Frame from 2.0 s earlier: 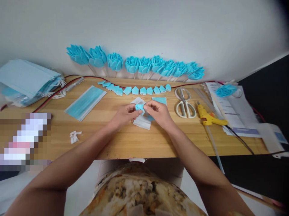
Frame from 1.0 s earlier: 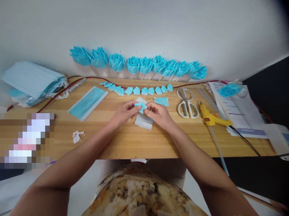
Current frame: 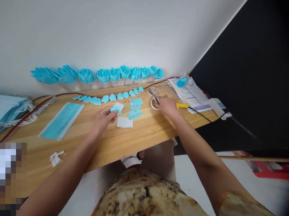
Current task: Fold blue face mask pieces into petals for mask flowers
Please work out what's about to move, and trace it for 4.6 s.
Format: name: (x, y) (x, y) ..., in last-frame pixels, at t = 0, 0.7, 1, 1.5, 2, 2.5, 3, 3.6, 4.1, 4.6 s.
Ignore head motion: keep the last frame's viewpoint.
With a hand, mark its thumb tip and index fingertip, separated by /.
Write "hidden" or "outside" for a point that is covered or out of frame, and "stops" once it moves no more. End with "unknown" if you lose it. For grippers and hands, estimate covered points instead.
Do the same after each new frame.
small folded blue mask petal: (116, 110) (116, 109) (119, 113) (123, 122) (123, 123) (122, 118) (120, 113) (124, 118) (122, 115) (112, 109)
thin white tape roll: (154, 91) (154, 91) (138, 102) (128, 112) (127, 111) (121, 105) (119, 103) (121, 105) (120, 105) (116, 100)
white-handled scissors: (156, 100) (156, 100) (156, 100) (156, 100) (156, 100) (156, 100) (156, 100) (156, 100) (156, 100) (154, 111)
left hand: (119, 112)/(115, 115) (120, 111)/(115, 114) (121, 114)/(118, 117) (125, 122)/(126, 124) (125, 122)/(127, 123) (122, 117)/(122, 119) (120, 115)/(119, 116) (121, 118)/(124, 119) (121, 115)/(121, 117) (115, 109)/(112, 111)
right hand: (156, 104)/(159, 100) (158, 96)/(157, 96) (145, 105)/(144, 105) (136, 117)/(134, 119) (139, 114)/(134, 118) (147, 104)/(141, 103) (152, 105)/(153, 103) (136, 109)/(135, 111) (136, 109)/(134, 110) (155, 116)/(155, 111)

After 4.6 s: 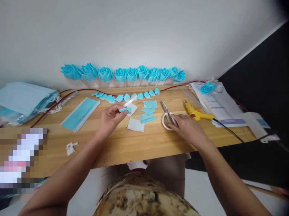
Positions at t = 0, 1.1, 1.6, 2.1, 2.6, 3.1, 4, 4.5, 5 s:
small folded blue mask petal: (125, 110) (126, 112) (129, 117) (130, 117) (132, 117) (136, 122) (132, 119) (128, 114) (129, 119)
thin white tape roll: (130, 101) (135, 105) (136, 109) (137, 109) (138, 108) (137, 109) (138, 109) (135, 105) (135, 110)
white-handled scissors: (168, 117) (156, 131) (154, 125) (154, 125) (154, 122) (157, 109) (159, 106) (163, 129) (157, 126)
left hand: (128, 111)/(125, 113) (129, 115)/(126, 116) (131, 120)/(129, 119) (131, 119)/(129, 119) (135, 119)/(131, 121) (136, 123)/(138, 125) (134, 121)/(132, 122) (131, 116)/(126, 117) (131, 121)/(128, 121)
right hand: (170, 122)/(170, 117) (188, 131)/(146, 131) (172, 117)/(145, 123) (162, 118)/(145, 121) (145, 136)/(144, 119) (148, 114)/(152, 104) (151, 111)/(155, 100) (179, 126)/(148, 132) (165, 117)/(148, 128)

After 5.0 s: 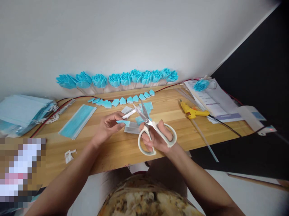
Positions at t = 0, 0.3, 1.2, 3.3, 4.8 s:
small folded blue mask petal: (124, 122) (124, 123) (125, 122) (120, 112) (123, 115)
thin white tape roll: (129, 113) (129, 113) (133, 114) (163, 101) (163, 102)
white-handled scissors: (151, 127) (151, 126) (145, 135) (158, 128) (158, 128)
left hand: (126, 125)/(123, 125) (127, 126)/(124, 126) (129, 124)/(126, 124) (122, 114)/(121, 115) (125, 116)/(122, 119)
right hand: (158, 119)/(142, 130) (156, 114)/(143, 129) (150, 129)/(132, 134) (164, 106)/(161, 105) (160, 113)/(159, 115)

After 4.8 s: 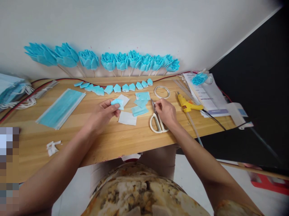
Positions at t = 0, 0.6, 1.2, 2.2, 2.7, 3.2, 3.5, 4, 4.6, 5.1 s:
small folded blue mask petal: (117, 104) (121, 108) (118, 107) (118, 105) (122, 107) (123, 105) (123, 104) (124, 105) (125, 108) (127, 107)
left hand: (121, 106)/(117, 109) (123, 111)/(118, 114) (122, 110)/(117, 112) (122, 108)/(119, 111) (123, 109)/(120, 113) (126, 108)/(122, 110) (124, 108)/(121, 110) (125, 109)/(119, 114) (126, 113)/(118, 116) (126, 108)/(123, 114)
right hand: (156, 104)/(155, 106) (133, 108)/(127, 109) (129, 108)/(124, 111) (131, 103)/(124, 96) (126, 109)/(118, 98) (125, 109)/(120, 98) (125, 109)/(120, 98) (126, 107)/(121, 98) stops

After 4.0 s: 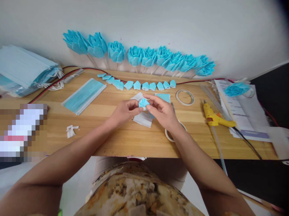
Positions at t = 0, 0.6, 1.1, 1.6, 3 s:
left hand: (145, 109)/(136, 112) (145, 113)/(135, 114) (147, 108)/(141, 114) (145, 108)/(140, 111) (121, 88)/(115, 76)

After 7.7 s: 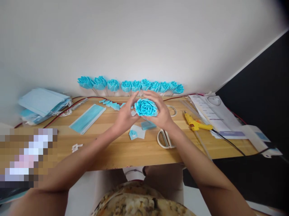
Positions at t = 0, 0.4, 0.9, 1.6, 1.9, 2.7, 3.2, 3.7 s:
blue mask flower on a stick: (146, 108) (145, 111) (146, 116) (143, 117) (143, 120) (125, 95) (127, 97) (130, 92)
left hand: (142, 114)/(142, 95) (139, 115)/(143, 108) (145, 118)/(146, 112) (145, 117)/(144, 114) (144, 117)/(144, 117) (135, 106)/(138, 107) (137, 107)/(140, 107) (134, 105)/(134, 100)
right hand: (140, 116)/(142, 97) (139, 127)/(143, 93) (138, 124)/(143, 99) (137, 135)/(148, 96) (137, 128)/(136, 105) (142, 111)/(138, 114) (140, 113)/(141, 117) (144, 108)/(144, 111)

